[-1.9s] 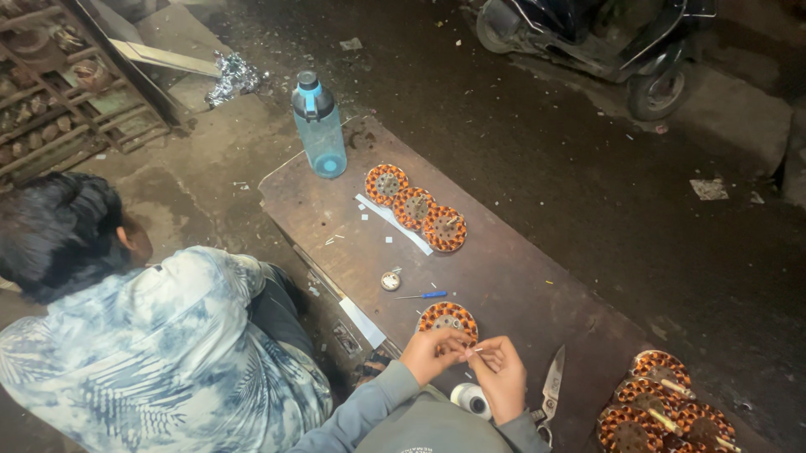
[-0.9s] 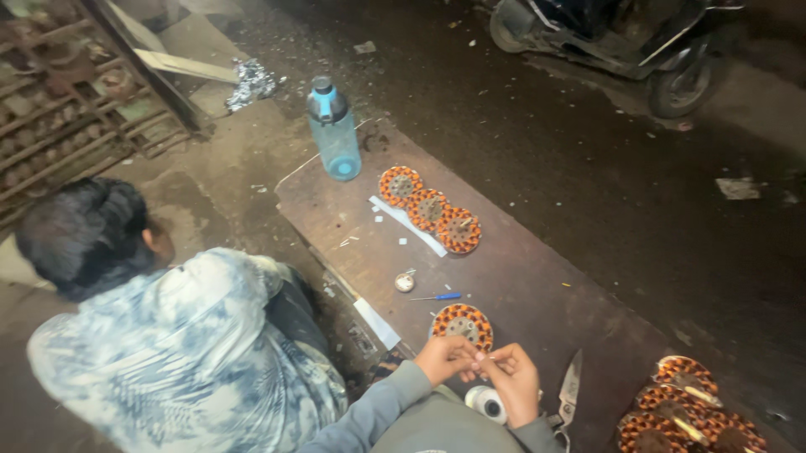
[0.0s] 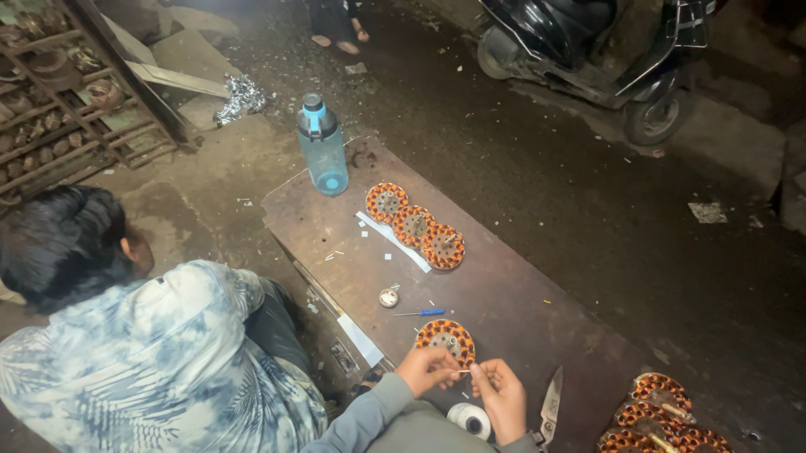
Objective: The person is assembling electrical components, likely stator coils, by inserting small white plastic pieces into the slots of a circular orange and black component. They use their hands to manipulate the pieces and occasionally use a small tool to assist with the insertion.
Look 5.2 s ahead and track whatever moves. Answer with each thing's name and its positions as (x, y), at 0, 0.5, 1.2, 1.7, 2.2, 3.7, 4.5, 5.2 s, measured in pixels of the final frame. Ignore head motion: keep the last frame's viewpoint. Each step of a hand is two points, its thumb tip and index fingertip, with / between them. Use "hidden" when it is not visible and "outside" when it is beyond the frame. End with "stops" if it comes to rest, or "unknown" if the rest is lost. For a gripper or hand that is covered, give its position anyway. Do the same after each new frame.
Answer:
small white plastic sleeve: (465, 371) (465, 368) (461, 370) (464, 372) (459, 366) (454, 371) (448, 375) (439, 365)
left hand: (455, 374)/(457, 370) (460, 374)/(464, 372) (450, 371)/(452, 368) (452, 385)/(454, 377) (445, 365)/(448, 362) (448, 363)/(451, 362) (439, 362)/(442, 362) (424, 360)/(422, 366)
right hand: (473, 369)/(476, 374) (467, 371)/(467, 377) (477, 364)/(471, 370) (478, 370)/(473, 378) (476, 365)/(470, 373) (461, 376)/(467, 373) (457, 385)/(461, 370) (462, 369)/(472, 360)

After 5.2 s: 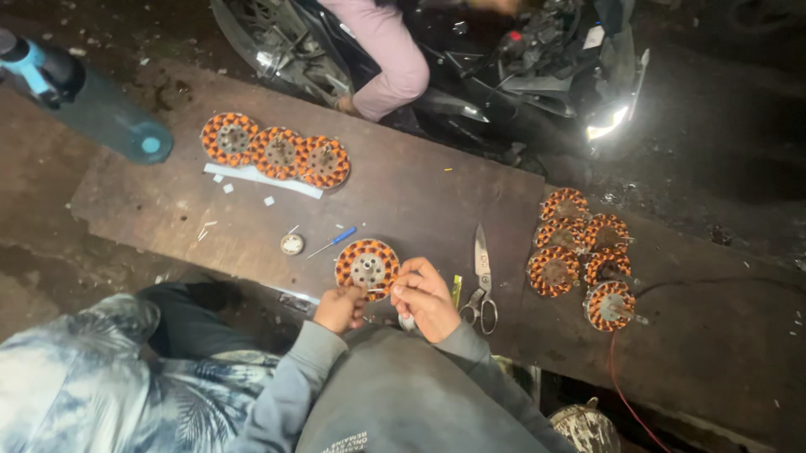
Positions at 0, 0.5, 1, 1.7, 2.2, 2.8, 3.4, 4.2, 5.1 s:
small white plastic sleeve: (377, 291) (379, 280) (377, 297) (383, 291) (401, 279) (405, 285) (410, 287) (423, 282) hidden
orange and black stator coil: (368, 268) (368, 268) (368, 268) (368, 268) (368, 268) (368, 268) (375, 275) (369, 269) (368, 290)
left hand: (362, 289)/(363, 296) (363, 286)/(368, 292) (359, 295)/(359, 312) (372, 299)/(375, 295) (378, 288)/(378, 285) (387, 294)/(389, 290) (392, 310)/(390, 293) (373, 302)/(374, 288) (290, 255)/(294, 240)
right hand: (398, 289)/(403, 273) (402, 291)/(404, 271) (390, 298)/(388, 279) (396, 291)/(398, 270) (417, 276)/(420, 255) (420, 282)/(426, 261) (415, 286)/(423, 269) (441, 271)/(440, 260) (473, 323)/(467, 321)

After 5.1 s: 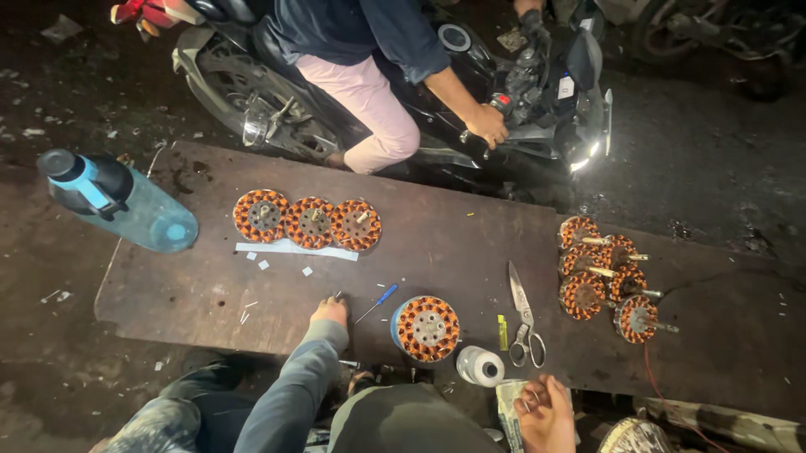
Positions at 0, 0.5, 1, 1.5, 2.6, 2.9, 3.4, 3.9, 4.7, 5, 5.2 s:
small white plastic sleeve: hidden hidden (524, 371) (574, 390) (535, 382) (533, 381) (533, 385) (525, 388) (492, 399) (478, 402) (475, 396)
orange and black stator coil: (428, 328) (428, 328) (428, 328) (428, 328) (427, 366) (428, 364) (433, 362) (435, 363) (448, 367) stops
left hand: (340, 322)/(341, 305) (359, 299)/(359, 297) (517, 374)/(508, 367) (475, 415)/(468, 406) (448, 385)/(443, 380) (449, 382)/(441, 374) (446, 381)/(440, 376) (446, 380)/(438, 376) (470, 410)/(467, 401) (463, 408)/(455, 397) (460, 403)/(451, 392)
right hand: (553, 379)/(545, 377) (525, 372)/(524, 362) (530, 379)/(541, 354) (579, 385)/(577, 361) (536, 384)/(530, 367) (535, 384)/(532, 369) (534, 388)/(531, 372) (528, 393)/(524, 378) (497, 403)/(492, 396) (507, 409)/(501, 406) (503, 405)/(498, 396)

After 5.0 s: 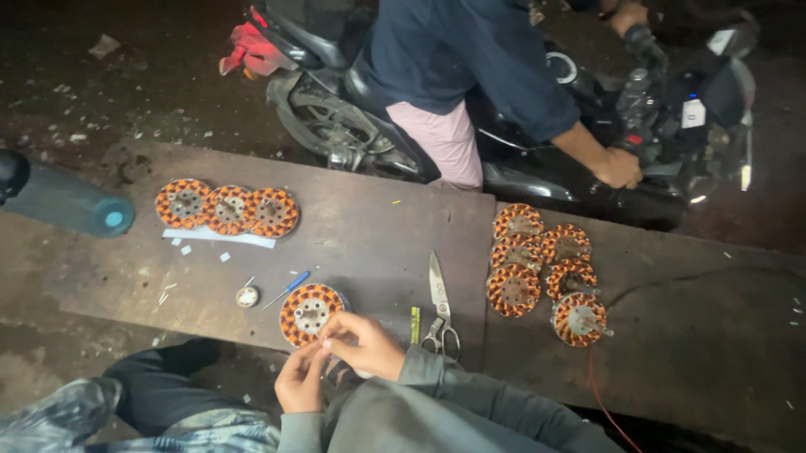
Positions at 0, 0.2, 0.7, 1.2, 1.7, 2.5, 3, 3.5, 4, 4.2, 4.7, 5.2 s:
small white plastic sleeve: (324, 342) (326, 338) (348, 328) (343, 324) (341, 326) (340, 326) (349, 328) (349, 336) (346, 333) (341, 335) hidden hidden
left hand: (324, 352)/(320, 342) (326, 349)/(322, 340) (340, 348)/(339, 339) (342, 337)/(337, 330) (341, 336)/(337, 329) (341, 336)/(336, 328) (346, 335)/(340, 326) (340, 350)/(341, 336) (346, 335)/(349, 327) (340, 338)/(341, 332) (335, 347)/(335, 340) (259, 339)/(258, 337)
right hand: (329, 343)/(327, 341) (329, 340)/(329, 333) (348, 335)/(350, 328) (351, 319)/(353, 314) (351, 321)/(352, 317) (348, 322)/(350, 318) (351, 327)/(353, 324) (352, 335)/(360, 334) (349, 333)/(356, 329) (344, 330)/(348, 330) (336, 339)/(336, 340) (365, 327)/(367, 324)

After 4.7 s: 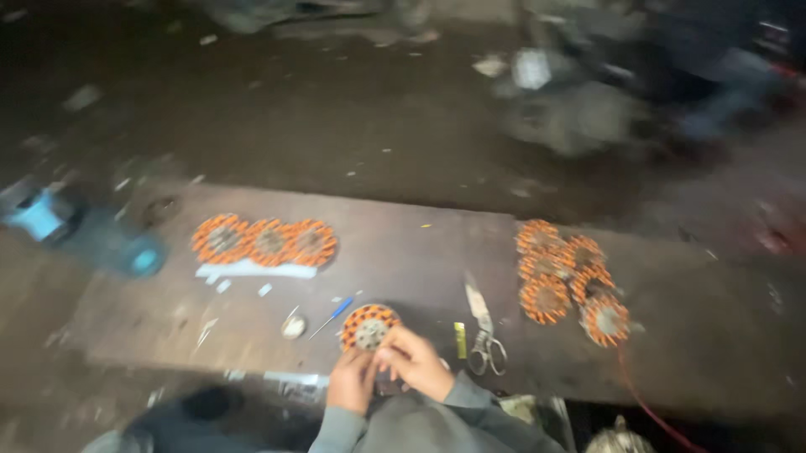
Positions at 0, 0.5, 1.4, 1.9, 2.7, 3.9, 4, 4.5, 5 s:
small white plastic sleeve: (293, 311) (293, 311) (366, 348) (421, 377) (468, 369) (455, 363) (452, 364) (442, 366) (443, 367)
orange and black stator coil: (371, 331) (371, 331) (371, 331) (371, 331) (377, 366) stops
left hand: (375, 363)/(373, 356) (293, 364)/(290, 363) (286, 308)/(283, 303) (413, 379)/(414, 369) (373, 384)/(369, 379) (423, 374)/(419, 367) (425, 375)/(422, 367) (432, 375)/(426, 365) (434, 376)/(429, 368)
right hand: (383, 353)/(383, 354) (414, 337)/(414, 335) (460, 378)/(461, 377) (429, 382)/(425, 369) (473, 359)/(476, 362) (461, 360)/(462, 353) stops

